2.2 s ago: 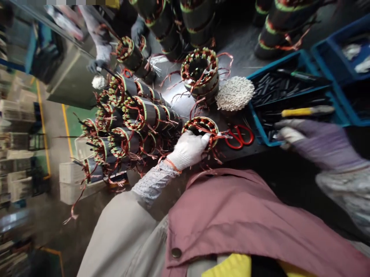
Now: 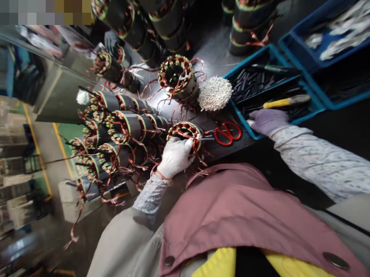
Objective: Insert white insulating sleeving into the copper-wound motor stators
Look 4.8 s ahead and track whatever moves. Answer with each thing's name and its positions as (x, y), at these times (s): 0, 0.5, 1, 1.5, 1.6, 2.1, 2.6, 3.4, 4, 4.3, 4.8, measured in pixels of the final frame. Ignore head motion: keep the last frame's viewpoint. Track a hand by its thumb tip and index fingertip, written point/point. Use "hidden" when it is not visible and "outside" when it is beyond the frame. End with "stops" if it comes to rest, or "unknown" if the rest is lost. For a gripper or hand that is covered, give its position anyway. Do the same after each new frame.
short black insulating sleeve: hidden hidden (208, 137) (201, 139) stops
left hand: (192, 155)/(192, 141) (192, 155)/(192, 141) (192, 156)/(190, 147) (189, 156)/(189, 146) (186, 155)/(187, 145) (186, 155)/(185, 144) stops
right hand: (245, 122)/(250, 121) (265, 115)/(265, 111) (210, 135)/(208, 136) (204, 143)/(197, 141) (213, 137)/(206, 135) (252, 119)/(257, 120) (232, 124)/(232, 124) (202, 135)/(198, 135) (253, 118)/(260, 120) (226, 135)/(223, 134) (206, 138)/(204, 137)

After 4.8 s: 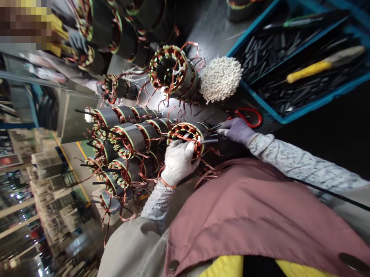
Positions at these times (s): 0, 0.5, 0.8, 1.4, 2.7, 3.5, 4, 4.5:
copper-wound motor stator: (187, 138) (187, 138) (187, 138) (187, 138) (187, 138) (187, 138) (190, 145) (179, 161)
left hand: (197, 157)/(195, 145) (198, 157)/(196, 145) (197, 157)/(196, 146) (175, 155)/(176, 141) unknown
right hand: (218, 132)/(215, 131) (218, 134)/(214, 133) (218, 133)/(215, 133) (225, 128)/(214, 121) (209, 144)/(197, 133) (207, 144)/(199, 134) (201, 140)/(191, 128) unknown

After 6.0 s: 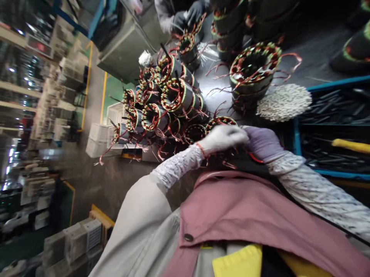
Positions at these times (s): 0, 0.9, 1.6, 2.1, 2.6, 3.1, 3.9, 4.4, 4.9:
copper-wound motor stator: (221, 129) (221, 129) (221, 129) (221, 129) (221, 129) (221, 129) (221, 129) (226, 131) (217, 135)
left hand: (239, 133)/(238, 141) (232, 134)/(238, 127) (231, 137)/(228, 136) (239, 141)/(240, 150) (236, 134)/(233, 134) (224, 129)/(227, 134) (231, 150)/(233, 146) (233, 147)/(236, 140) (225, 153)/(231, 151)

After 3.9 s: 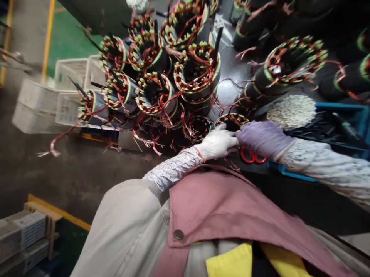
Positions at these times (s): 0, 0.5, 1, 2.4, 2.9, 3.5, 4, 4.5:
copper-wound motor stator: (232, 127) (234, 129) (234, 133) (202, 119) stops

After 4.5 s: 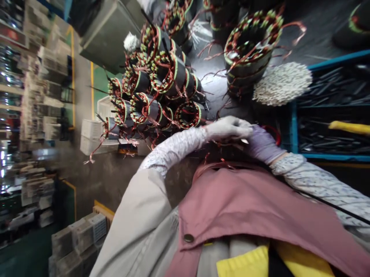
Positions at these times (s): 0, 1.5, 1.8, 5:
copper-wound motor stator: (227, 137) (223, 132) (237, 136) (180, 117)
left hand: (242, 126)/(237, 132) (234, 148)/(235, 146) (236, 160)/(239, 154) (232, 138)/(233, 139)
right hand: (233, 141)/(233, 128) (226, 119)/(221, 116) (260, 126)/(251, 116) (236, 141)/(238, 141)

